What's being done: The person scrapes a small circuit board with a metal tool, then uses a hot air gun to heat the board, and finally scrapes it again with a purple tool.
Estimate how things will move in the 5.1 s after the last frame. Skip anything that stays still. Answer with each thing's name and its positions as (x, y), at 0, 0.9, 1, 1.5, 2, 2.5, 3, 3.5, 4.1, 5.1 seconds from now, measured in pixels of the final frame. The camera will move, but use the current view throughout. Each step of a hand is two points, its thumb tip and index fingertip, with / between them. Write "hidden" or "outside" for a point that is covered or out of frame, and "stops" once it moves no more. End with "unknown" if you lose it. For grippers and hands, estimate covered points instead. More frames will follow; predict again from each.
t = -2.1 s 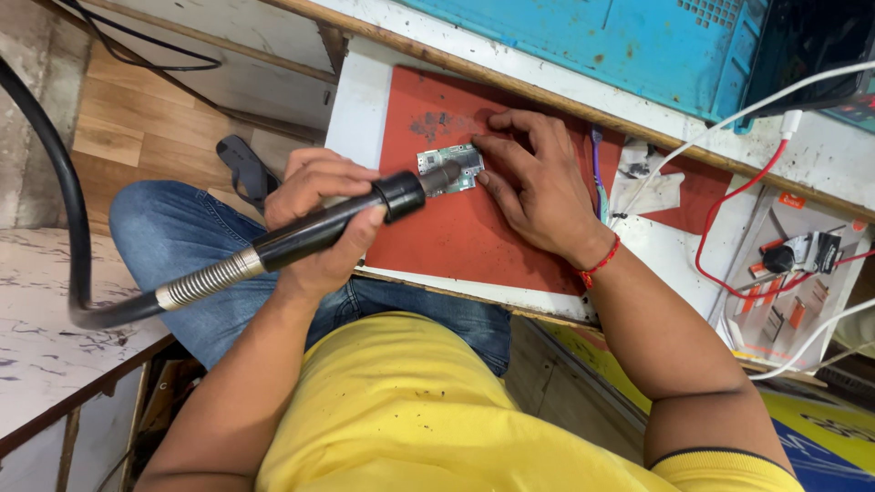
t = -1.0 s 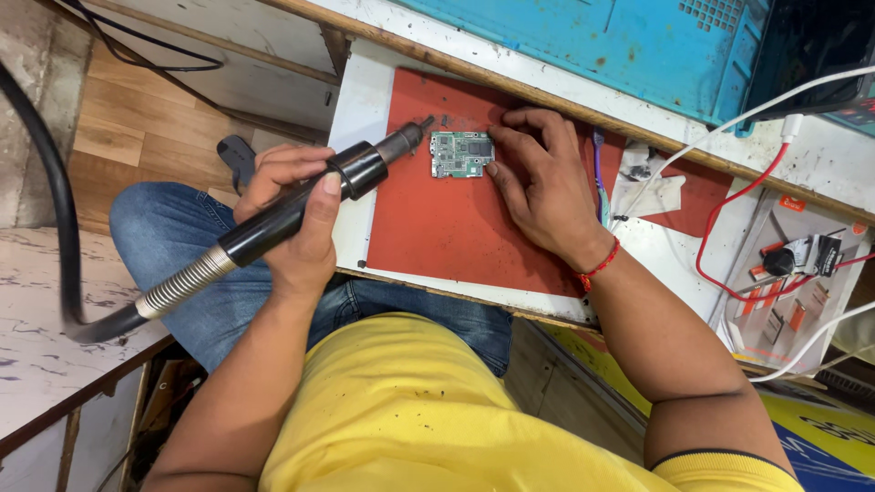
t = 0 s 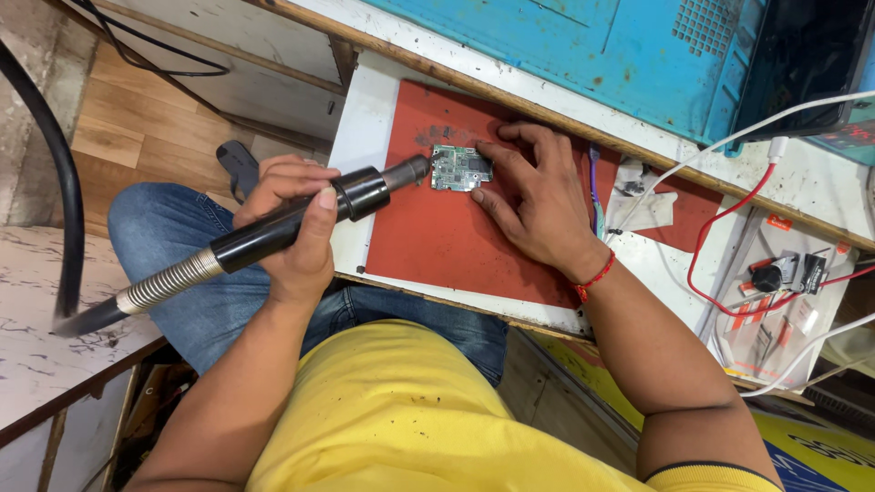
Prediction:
black hot air gun with hose: (273, 234) (287, 237) (285, 238) (284, 238) (288, 236) (288, 236) (306, 248) (307, 245) (379, 241) outside
left hand: (338, 194)/(325, 191) (351, 199)/(338, 196) (350, 199)/(337, 195) (349, 198)/(338, 196) (352, 198)/(338, 192) (355, 203)/(341, 197) (375, 218)/(359, 206) (374, 212)/(355, 201) (406, 263)/(395, 204) outside
right hand: (479, 195)/(482, 146) (478, 196)/(481, 147) (478, 197)/(481, 149) (477, 197)/(480, 149) (477, 197)/(481, 149) (478, 197)/(481, 148) (479, 205)/(478, 156) (481, 199)/(479, 159) (439, 249)/(437, 193) (481, 207)/(493, 167)

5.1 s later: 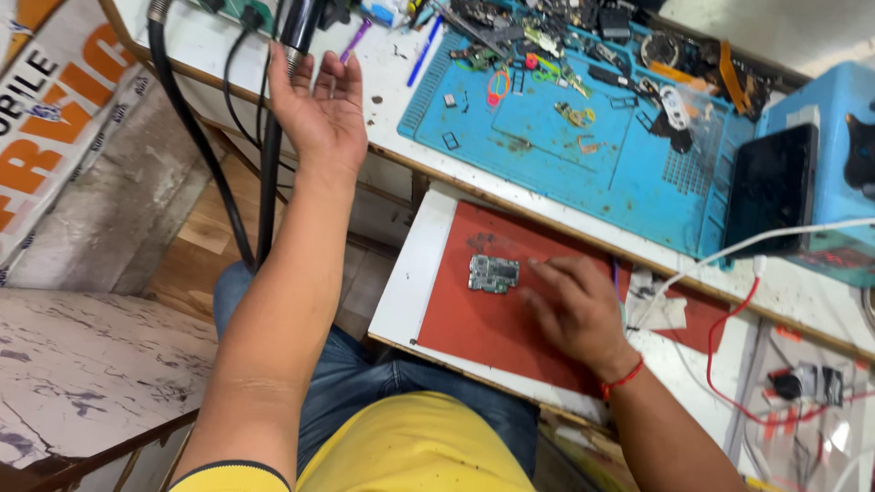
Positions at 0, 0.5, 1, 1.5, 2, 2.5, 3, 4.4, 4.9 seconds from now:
black hot air gun with hose: (298, 25) (296, 69) (293, 116) stops
purple toothbrush: (618, 290) (626, 304) (546, 310) (505, 297) (501, 293) (495, 306) (509, 289) (520, 281) (537, 276)
left hand: (272, 54)/(308, 62) (494, 295)/(489, 242) (487, 304)/(483, 263) (486, 300)/(478, 260) (483, 301)/(484, 260) (480, 303)/(479, 263) stops
right hand: (524, 293)/(535, 261) (605, 321)/(639, 305) (562, 340)/(554, 314) (531, 338)/(517, 297) (510, 332)/(511, 292) (529, 348)/(504, 298) (537, 340)/(511, 288) (540, 328)/(522, 284) (552, 327)/(537, 277)

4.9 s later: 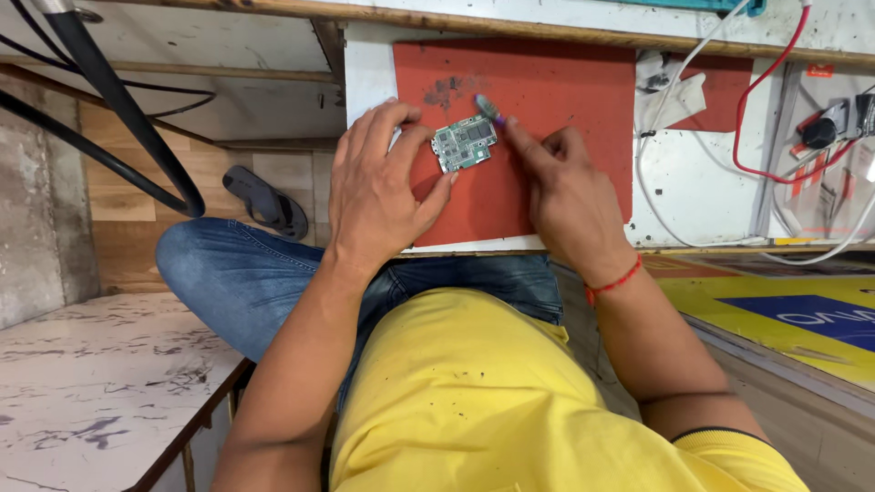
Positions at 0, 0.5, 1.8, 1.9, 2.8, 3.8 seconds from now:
small green circuit board: (463, 142) (462, 146) (459, 145) (453, 160) stops
purple toothbrush: (503, 124) (497, 125) (476, 146) (474, 178) (466, 181) (488, 155)
right hand: (536, 178)/(503, 126) (531, 182)/(490, 136) (520, 197)/(477, 153) (522, 199)/(477, 154) (523, 204)/(481, 159) (529, 218)/(490, 167)

